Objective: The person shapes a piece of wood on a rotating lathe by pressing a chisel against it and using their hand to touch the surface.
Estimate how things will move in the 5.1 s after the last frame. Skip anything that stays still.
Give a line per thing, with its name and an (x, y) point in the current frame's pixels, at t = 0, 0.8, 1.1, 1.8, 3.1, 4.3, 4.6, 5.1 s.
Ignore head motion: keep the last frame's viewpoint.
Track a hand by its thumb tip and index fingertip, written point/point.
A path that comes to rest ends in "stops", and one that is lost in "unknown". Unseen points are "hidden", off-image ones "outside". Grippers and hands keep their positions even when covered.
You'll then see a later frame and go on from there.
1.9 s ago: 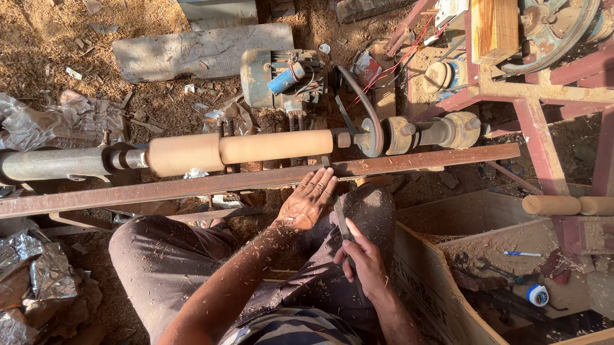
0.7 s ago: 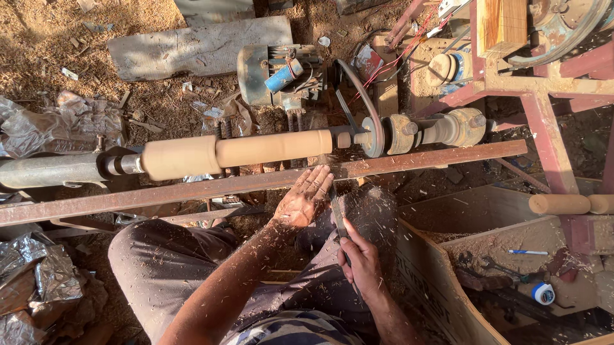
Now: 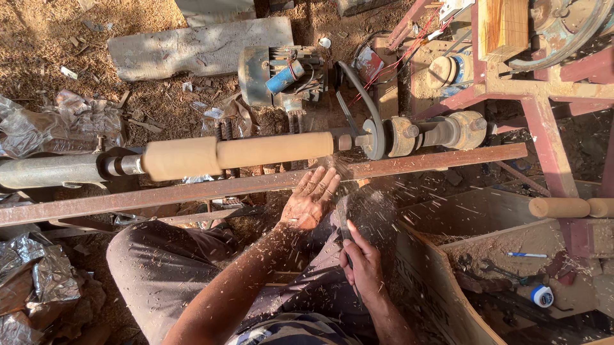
long flat metal chisel: (345, 228) (339, 231) (340, 230) (344, 228) (368, 251) (402, 256) (367, 260) (363, 238)
left hand: (330, 203)/(337, 174) (322, 207)/(327, 177) (322, 205)/(326, 177) (324, 203)/(331, 174) (330, 226)/(329, 201) (305, 280)/(302, 271) (365, 272)/(386, 259) (355, 241)/(350, 234)
right hand: (347, 243)/(350, 221) (342, 245)/(344, 223) (342, 243)/(344, 221) (347, 243)/(349, 220) (370, 263)/(374, 238) (410, 293)/(410, 267) (404, 297)/(391, 273) (359, 267)/(368, 245)

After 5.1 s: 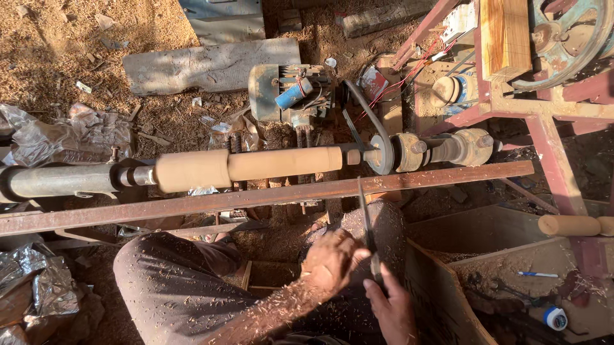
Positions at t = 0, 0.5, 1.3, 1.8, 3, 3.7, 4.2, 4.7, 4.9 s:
long flat metal chisel: (372, 251) (345, 254) (344, 242) (343, 241) (319, 249) (326, 258) (320, 251) stops
left hand: (365, 254)/(359, 247) (326, 231)/(338, 202) (329, 219)/(330, 191) (328, 218)/(330, 190) (311, 224)/(309, 194) (318, 239)/(318, 210) (312, 231)/(309, 200) stops
right hand: (368, 281)/(377, 259) (349, 271)/(350, 247) (349, 260)/(351, 237) (347, 259)/(351, 236) (320, 265)/(324, 240) (326, 274)/(330, 249) (324, 267)/(326, 242) stops

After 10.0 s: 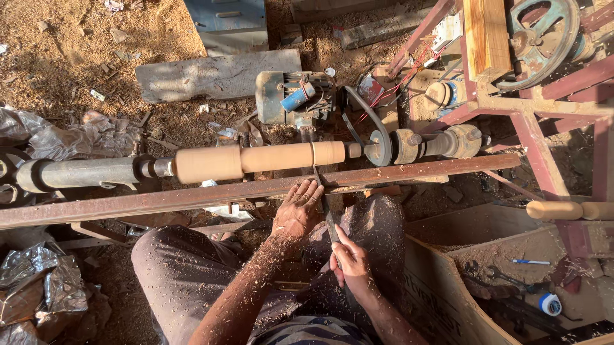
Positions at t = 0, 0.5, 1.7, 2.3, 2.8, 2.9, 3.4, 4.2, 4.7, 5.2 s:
long flat metal chisel: (334, 237) (330, 236) (349, 230) stops
left hand: (321, 216)/(321, 185) (322, 224)/(320, 186) (337, 209)/(336, 180) stops
right hand: (336, 246)/(337, 226) (333, 247)/(335, 226) (352, 240)/(353, 220) (352, 243)/(352, 222) (356, 241)/(356, 220) (354, 242)/(354, 220) (354, 241)/(354, 220) (355, 241)/(356, 219) (348, 244)/(350, 222) (354, 243)/(355, 221)

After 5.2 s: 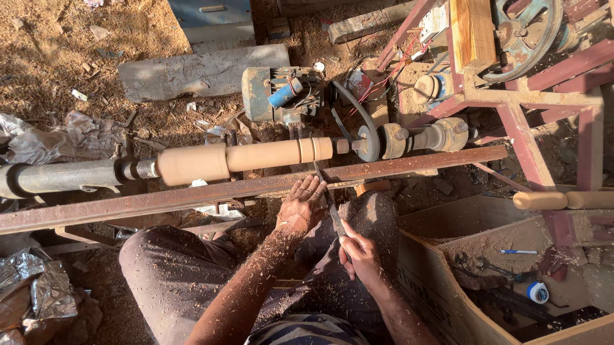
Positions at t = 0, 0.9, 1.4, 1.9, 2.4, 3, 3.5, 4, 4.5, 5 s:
long flat metal chisel: (340, 230) (333, 235) (307, 236) (313, 232) (318, 232) (323, 234) (330, 230) (320, 233) (327, 232) (317, 237)
left hand: (326, 210)/(324, 181) (315, 209)/(321, 182) (293, 209)/(304, 183) (305, 215)/(306, 182) (307, 218)/(307, 182) (309, 221)/(309, 185) (315, 210)/(307, 182) (308, 220)/(307, 184) (310, 215)/(308, 186) (303, 222)/(297, 189)
right hand: (343, 240)/(344, 218) (335, 244)/(337, 223) (306, 248)/(313, 227) (313, 245)/(318, 224) (318, 244)/(322, 222) (326, 243)/(328, 222) (333, 240)/(331, 219) (322, 245)/(325, 224) (330, 243)/(331, 222) (322, 249)/(321, 228)

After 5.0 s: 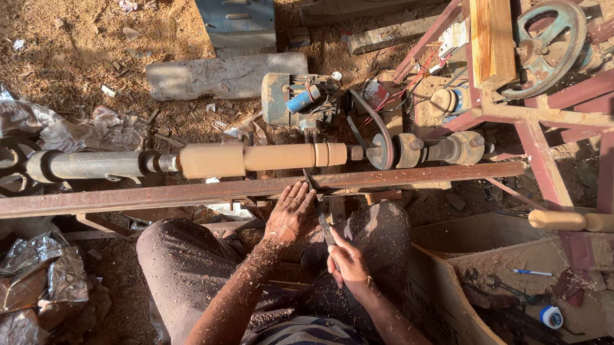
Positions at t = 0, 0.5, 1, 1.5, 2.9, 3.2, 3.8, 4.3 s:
long flat metal chisel: (328, 237) (313, 235) (304, 233) (294, 234) (314, 233) (321, 231) (319, 231) (268, 236)
left hand: (315, 220)/(311, 188) (299, 211)/(302, 184) (287, 207)/(302, 182) (288, 203)/(301, 182) (296, 211)/(308, 183) (317, 226)/(307, 184) (308, 217)/(293, 184) (253, 214)/(252, 186)
right hand: (332, 249)/(333, 228) (314, 247)/(317, 226) (304, 246)/(310, 225) (290, 244)/(302, 225) (314, 245)/(322, 224) (324, 245)/(327, 223) (324, 242)/(322, 220) (269, 249)/(272, 226)

